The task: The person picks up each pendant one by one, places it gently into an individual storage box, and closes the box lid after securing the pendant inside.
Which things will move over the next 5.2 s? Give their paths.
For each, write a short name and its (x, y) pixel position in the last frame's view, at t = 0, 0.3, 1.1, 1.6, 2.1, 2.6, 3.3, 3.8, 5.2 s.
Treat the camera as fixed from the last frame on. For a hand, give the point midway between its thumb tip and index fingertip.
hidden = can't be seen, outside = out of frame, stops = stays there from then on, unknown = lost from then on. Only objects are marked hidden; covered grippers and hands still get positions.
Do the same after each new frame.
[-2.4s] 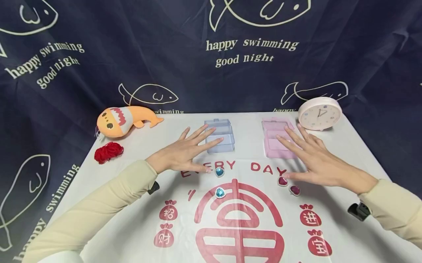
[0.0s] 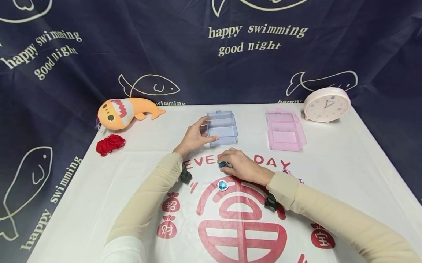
blue heart pendant: (223, 164) (225, 159) (224, 130) (220, 126) (215, 131) stops
right hand: (223, 166) (226, 162) (225, 132) (220, 129) (217, 134) (218, 135) (225, 132) (226, 183) (226, 180)

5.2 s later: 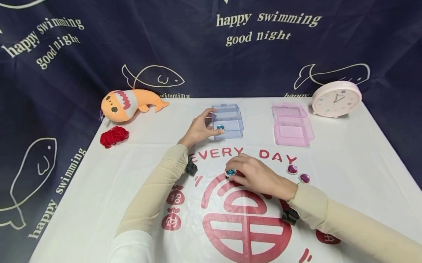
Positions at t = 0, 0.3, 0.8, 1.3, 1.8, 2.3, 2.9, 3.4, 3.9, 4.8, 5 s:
blue heart pendant: (231, 172) (235, 162) (238, 129) (233, 118) (230, 120) (229, 125) stops
right hand: (232, 175) (236, 165) (239, 132) (233, 120) (232, 123) (233, 128) (233, 127) (256, 127) (294, 145) (297, 170) (297, 170)

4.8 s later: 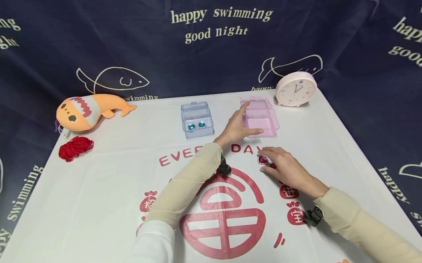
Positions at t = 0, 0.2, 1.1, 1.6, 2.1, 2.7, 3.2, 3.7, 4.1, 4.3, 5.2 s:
magenta heart pendant: (262, 159) (263, 160) (265, 147) (264, 119) (255, 119) (252, 124) stops
right hand: (264, 161) (265, 161) (268, 147) (266, 119) (259, 120) (257, 125) (257, 126) (269, 127) (274, 151) (275, 165) (274, 169)

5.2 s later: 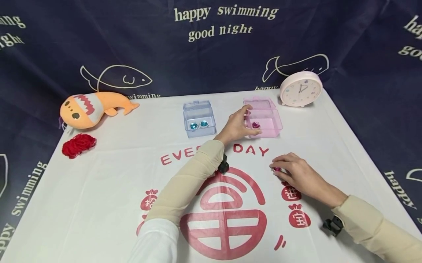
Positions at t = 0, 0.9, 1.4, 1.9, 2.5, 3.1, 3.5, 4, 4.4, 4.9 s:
magenta heart pendant: (276, 169) (274, 121) (267, 119) (266, 124) stops
right hand: (277, 170) (275, 121) (269, 122) (270, 126) (271, 110) (276, 98) (279, 86) (280, 97) (279, 117) (276, 121)

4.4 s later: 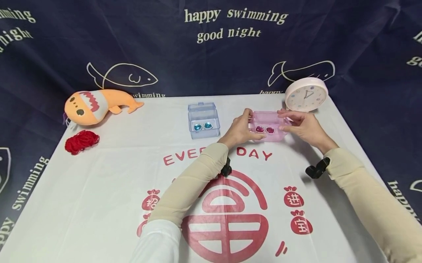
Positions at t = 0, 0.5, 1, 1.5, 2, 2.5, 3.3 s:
left hand: (264, 126) (267, 120) (263, 115) (211, 109) (199, 118) stops
right hand: (284, 122) (281, 125) (279, 121) (233, 96) (216, 103) (217, 95) (213, 102)

